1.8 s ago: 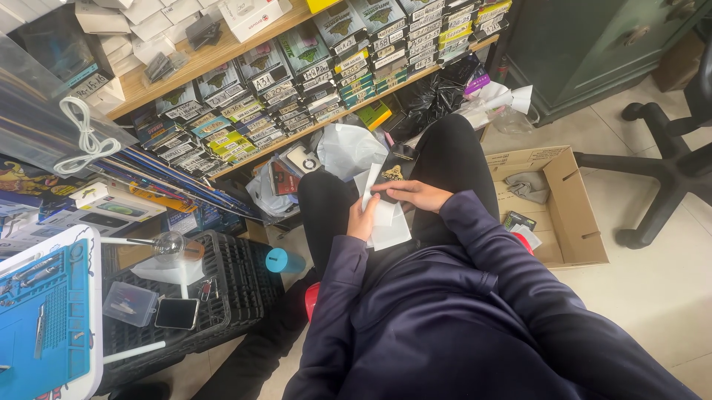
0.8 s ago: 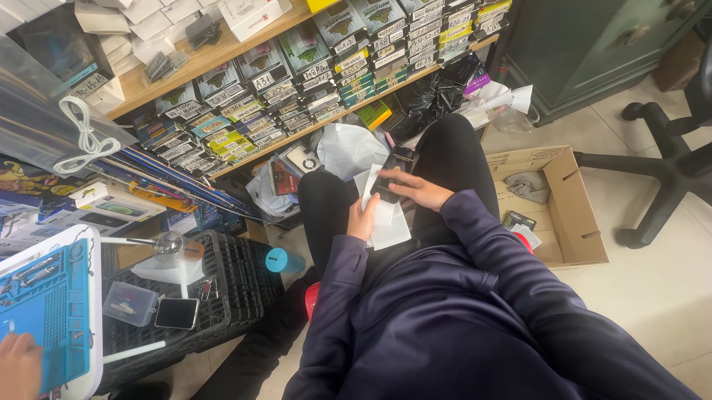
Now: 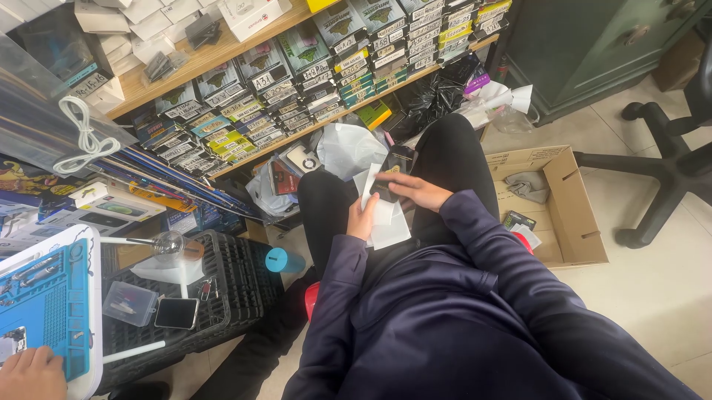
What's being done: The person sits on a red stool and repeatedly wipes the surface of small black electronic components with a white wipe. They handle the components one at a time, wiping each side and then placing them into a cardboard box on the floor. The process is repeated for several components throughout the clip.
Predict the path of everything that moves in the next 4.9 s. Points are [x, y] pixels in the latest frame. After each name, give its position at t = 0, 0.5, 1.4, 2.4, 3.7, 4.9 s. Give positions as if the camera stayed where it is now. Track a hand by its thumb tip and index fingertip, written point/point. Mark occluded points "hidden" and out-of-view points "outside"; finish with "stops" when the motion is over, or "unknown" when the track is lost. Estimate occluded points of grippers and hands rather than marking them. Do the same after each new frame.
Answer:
black screen protector with gold logo: [393, 174] [386, 169] [382, 168] [394, 176] [393, 178] [379, 167]
right hand: [387, 184]/[373, 176] [384, 195]/[372, 189] [384, 188]/[374, 191] [396, 170]/[392, 151] [396, 169]/[393, 149] [385, 191]/[376, 198]

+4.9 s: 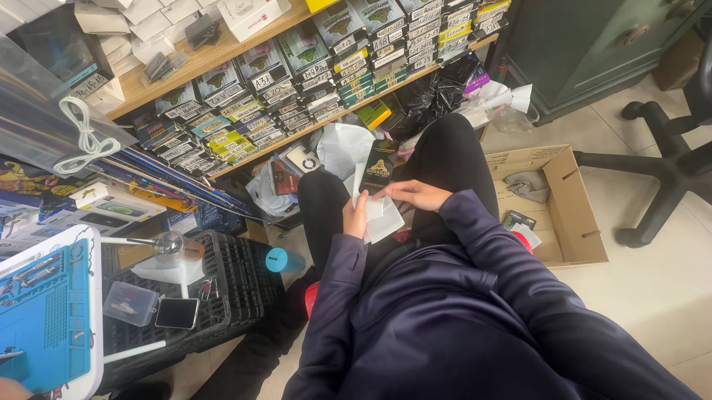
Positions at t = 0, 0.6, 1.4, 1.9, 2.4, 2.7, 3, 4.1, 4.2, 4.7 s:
black screen protector with gold logo: [379, 167] [392, 175] [393, 173] [391, 175] [391, 176] [385, 171] [381, 168] [396, 176] stops
right hand: [385, 190]/[376, 198] [385, 187]/[376, 177] [382, 198]/[371, 190] [400, 167]/[403, 144] [398, 168]/[397, 147] [385, 185]/[373, 178] [384, 188]/[376, 198] [398, 167]/[400, 145] [395, 172]/[390, 156] [397, 167]/[397, 147]

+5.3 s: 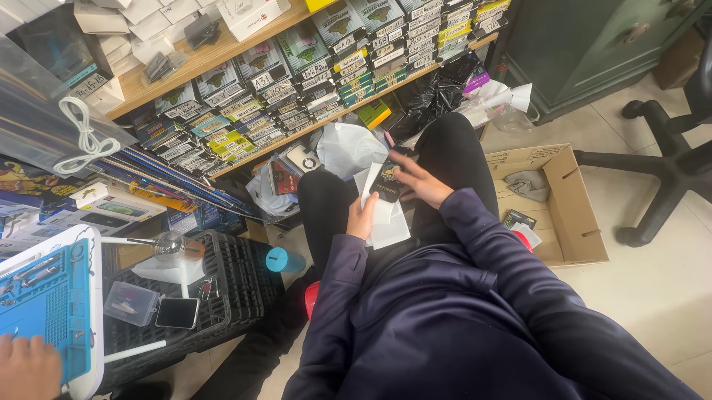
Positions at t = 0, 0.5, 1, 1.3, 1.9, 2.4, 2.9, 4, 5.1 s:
black screen protector with gold logo: [393, 176] [383, 169] [394, 174] [392, 174] [391, 170] [390, 179] [406, 156] [393, 167] hidden
white paper sleeve: [374, 197] [367, 196] [374, 197] [372, 196] [376, 200] [389, 218] [390, 206] [390, 211] [390, 201]
stack of white paper sleeves: [387, 224] [383, 223] [387, 225] [386, 225] [388, 227] [390, 236] [390, 236] [372, 185] [367, 186]
right hand: [393, 173]/[388, 153] [382, 193]/[372, 196] [403, 162]/[408, 141] [385, 190]/[374, 178] [407, 158]/[418, 143] [394, 175]/[394, 175] [413, 151]/[415, 151] [397, 172]/[396, 161] [398, 175]/[394, 163]

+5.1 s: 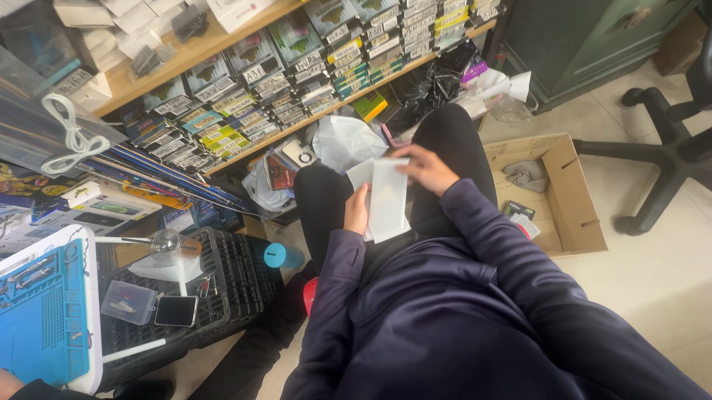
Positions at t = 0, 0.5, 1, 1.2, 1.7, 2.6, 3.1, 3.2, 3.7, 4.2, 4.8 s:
white paper sleeve: [388, 194] [547, 151] [518, 231] [516, 232] hidden hidden hidden hidden hidden hidden hidden
stack of white paper sleeves: [364, 179] [378, 203] [377, 202] [377, 204] [380, 209] [388, 222] [387, 222] [386, 224] [388, 233] stops
white paper sleeve: hidden hidden hidden hidden [507, 117] [386, 187] [381, 182] [381, 184] [390, 199] stops
left hand: [367, 185]/[377, 188] [363, 188]/[382, 190] [368, 187]/[382, 190] [367, 186]/[382, 189] [373, 199]/[380, 189] [384, 191]/[371, 172] [381, 183]/[371, 176] [381, 185]/[374, 177] [393, 194]/[391, 190] stops
right hand: [396, 167]/[391, 155] [573, 159]/[575, 157] [528, 234]/[531, 228] [526, 238]/[529, 230] [508, 128]/[511, 119] [397, 176]/[392, 160] [392, 182]/[392, 146] [392, 182]/[389, 153] [395, 167]/[395, 175] [401, 154]/[406, 166] [424, 130]/[413, 141]

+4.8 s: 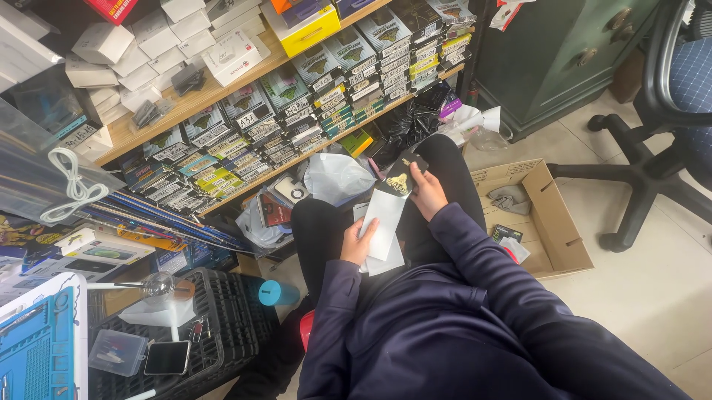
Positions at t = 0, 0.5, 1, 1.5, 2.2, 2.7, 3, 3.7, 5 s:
stack of white paper sleeves: [384, 260] [383, 257] [381, 255] [380, 254] [379, 254] [379, 254] [379, 255] [379, 254] [373, 249]
black screen protector with gold logo: [402, 179] [389, 193] [381, 197] [380, 195] [380, 196] [380, 195] [380, 197] [377, 197] [370, 192]
white paper sleeve: [382, 224] [373, 227] [369, 227] [367, 224] [367, 224] [365, 224] [366, 224] [365, 224] [360, 224]
left hand: [380, 219]/[381, 223] [372, 214]/[376, 226] [372, 214]/[374, 225] [372, 213]/[373, 222] [370, 213]/[373, 222] [368, 215]/[371, 223] [370, 212]/[372, 222] [369, 212]/[372, 221] [362, 211]/[366, 217]
right hand: [408, 160]/[399, 171] [394, 175]/[395, 175] [384, 188]/[389, 157] [374, 205]/[363, 196] [375, 203]/[365, 192] [373, 223]/[358, 211] [387, 190]/[388, 166] [386, 192]/[389, 165] [377, 203]/[366, 192]

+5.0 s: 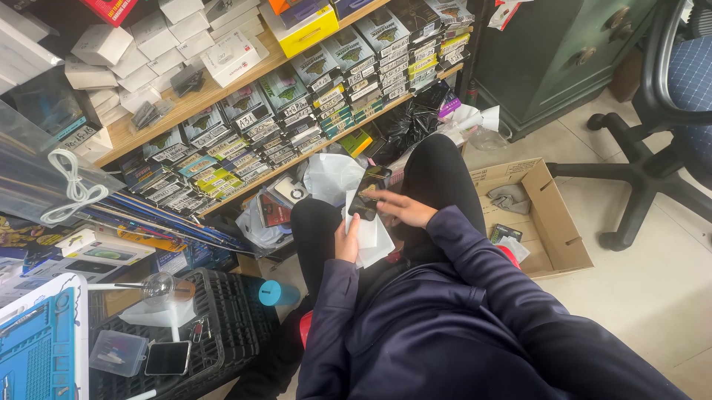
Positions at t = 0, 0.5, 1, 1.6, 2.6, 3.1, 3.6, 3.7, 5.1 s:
right hand: [377, 203]/[365, 192] [371, 218]/[362, 219] [387, 188]/[384, 170] [387, 186]/[389, 164] [371, 206]/[362, 196] [386, 188]/[389, 164] [376, 201]/[366, 187] [382, 193]/[379, 173] [371, 210]/[360, 215]

